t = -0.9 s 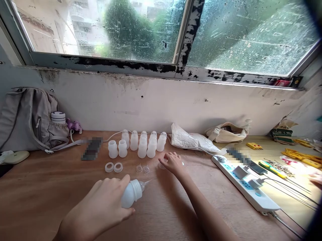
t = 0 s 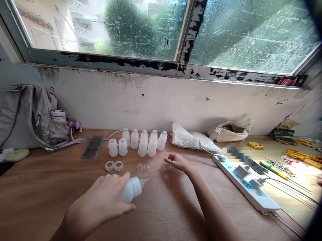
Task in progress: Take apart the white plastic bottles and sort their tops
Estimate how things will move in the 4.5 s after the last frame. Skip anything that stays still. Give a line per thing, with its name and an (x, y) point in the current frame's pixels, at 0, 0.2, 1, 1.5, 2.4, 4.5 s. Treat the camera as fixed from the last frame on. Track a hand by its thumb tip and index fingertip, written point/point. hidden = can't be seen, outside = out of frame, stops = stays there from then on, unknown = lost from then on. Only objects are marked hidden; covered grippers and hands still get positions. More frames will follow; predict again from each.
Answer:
white plastic bottle body: (127, 191) (128, 186) (136, 177) (148, 170) hidden (126, 173)
white screw ring: (136, 186) (136, 181) (143, 174) (155, 164) (155, 180) (151, 163)
clear silicone nipple: (143, 181) (142, 178) (148, 170) (152, 171) (160, 173) (157, 162)
left hand: (134, 205)/(128, 190) (133, 200)/(126, 189) (142, 188)/(133, 178) (155, 176)/(153, 168) unknown
right hand: (164, 158)/(169, 162) (166, 156)/(169, 159) (167, 160)/(166, 156) (148, 161)/(153, 162) (146, 184)/(150, 176) (152, 173)/(150, 162)

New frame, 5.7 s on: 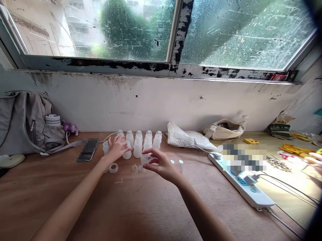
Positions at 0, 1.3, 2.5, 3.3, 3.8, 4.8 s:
white plastic bottle body: (120, 140) (120, 140) (120, 140) (120, 140) (120, 140) (122, 128)
clear bottle cap: (120, 133) (120, 133) (120, 133) (120, 133) (120, 133) (109, 116)
white screw ring: (144, 160) (130, 179) (122, 169) stops
white screw ring: (120, 136) (120, 136) (120, 136) (120, 136) (120, 136) (114, 119)
clear silicone nipple: (149, 159) (134, 177) (147, 169) stops
left hand: (130, 148)/(127, 148) (134, 182)/(134, 175) (123, 171)/(123, 163) (147, 182)/(147, 173) (138, 168)/(139, 169) (118, 121)/(115, 116)
right hand: (144, 166)/(143, 155) (134, 175)/(134, 177) (149, 169)/(147, 167) (149, 168)/(148, 166) (151, 168)/(149, 164) (152, 165)/(151, 161)

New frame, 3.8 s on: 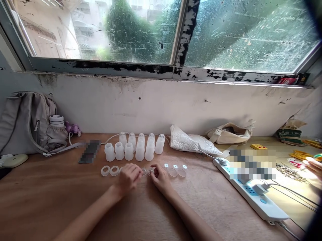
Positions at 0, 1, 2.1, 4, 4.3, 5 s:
white plastic bottle body: (123, 143) (125, 130) (145, 183) (130, 195) (135, 195) (146, 194)
clear bottle cap: (122, 135) (112, 118) (158, 168) (188, 183) (187, 182) (180, 182)
white screw ring: (122, 139) (117, 122) (153, 174) (139, 190) (143, 187) (152, 180)
clear silicone nipple: hidden hidden hidden (145, 187) (148, 184) (155, 176)
left hand: (141, 172)/(141, 174) (121, 124)/(118, 118) (151, 191)/(151, 172) (133, 206)/(131, 195) unknown
right hand: (153, 172)/(151, 168) (155, 170)/(153, 165) (151, 165)/(154, 171) (188, 181)/(190, 176) (182, 176)/(184, 170) (143, 174)/(152, 184)

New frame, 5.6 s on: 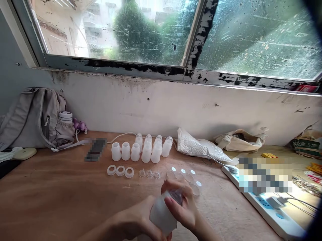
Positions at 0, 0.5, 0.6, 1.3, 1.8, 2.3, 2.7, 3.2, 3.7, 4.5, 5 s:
white plastic bottle body: (161, 216) (145, 200) (145, 196) (145, 185) (144, 185) (140, 177) (126, 136) (127, 140) stops
white screw ring: (172, 200) (159, 182) (158, 178) (155, 178) (154, 179) (166, 166) (168, 166) (166, 168) (161, 173) (136, 189) (135, 189)
clear silicone nipple: (177, 197) (165, 175) (163, 173) (161, 174) (161, 176) (171, 166) (173, 165) (169, 166) (165, 170) (140, 187) (141, 187)
left hand: outside/(172, 231) (152, 219)/(156, 205) (151, 214)/(155, 200) (145, 197)/(146, 190) (143, 195)/(142, 189) (149, 177)/(146, 167) (129, 136)/(127, 129) (132, 138)/(131, 135) (135, 136)/(132, 133) (139, 195)/(139, 183) (140, 198)/(140, 186)
right hand: (163, 196)/(167, 202) (166, 198)/(156, 174) (162, 189)/(156, 170) (164, 164)/(171, 175) (162, 169)/(169, 178) (173, 162)/(173, 163) (173, 161)/(173, 162) (170, 163)/(170, 165) (163, 166)/(164, 168) (140, 188)/(139, 187) (144, 191)/(140, 186)

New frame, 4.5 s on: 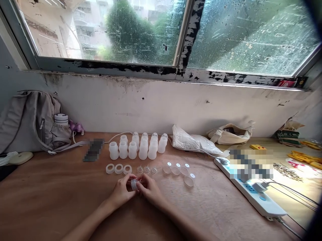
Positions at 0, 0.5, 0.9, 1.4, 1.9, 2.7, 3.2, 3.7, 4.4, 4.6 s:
white plastic bottle body: (136, 142) (136, 142) (136, 142) (136, 142) (136, 142) (136, 142) (135, 141) (134, 128) (140, 202) (143, 209)
clear bottle cap: (136, 135) (136, 135) (136, 135) (136, 135) (136, 135) (136, 135) (136, 132) (146, 121) (162, 194) (164, 198)
white screw ring: (134, 185) (134, 185) (120, 181) (106, 178) stops
white screw ring: (136, 138) (136, 138) (136, 138) (136, 138) (136, 138) (136, 138) (135, 136) (141, 124) (156, 196) (159, 200)
clear silicone nipple: (138, 183) (139, 183) (140, 178) stops
left hand: (137, 191)/(137, 179) (138, 193)/(138, 182) (122, 187)/(123, 176) (108, 181)/(106, 175) (110, 181)/(110, 168) (112, 184)/(113, 168) (111, 182)/(112, 167) (111, 180)/(112, 168) (146, 206)/(144, 195) (149, 218)/(151, 204)
right hand: (138, 183)/(137, 183) (142, 187)/(138, 182) (141, 181)/(140, 176) (142, 179)/(140, 173) (143, 179)/(140, 174) (144, 167)/(142, 164) (134, 134)/(136, 131) (141, 121)/(144, 119) (158, 183)/(159, 191) (159, 184)/(164, 195)

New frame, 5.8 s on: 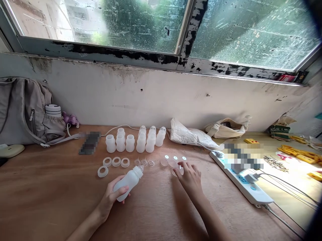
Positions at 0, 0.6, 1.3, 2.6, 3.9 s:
white plastic bottle body: (125, 186) (132, 195) (132, 204) (125, 180) hidden
white screw ring: (137, 173) (141, 179) (142, 178) (141, 167) (140, 162)
clear silicone nipple: (142, 167) (143, 176) (145, 174) (147, 163) (147, 161)
left hand: (128, 186)/(131, 176) (136, 213)/(138, 200) (127, 220)/(138, 214) (139, 176)/(135, 175) unknown
right hand: (176, 168)/(178, 166) (131, 179)/(137, 183) (133, 176)/(141, 183) (148, 159)/(142, 151) (142, 169)/(140, 158)

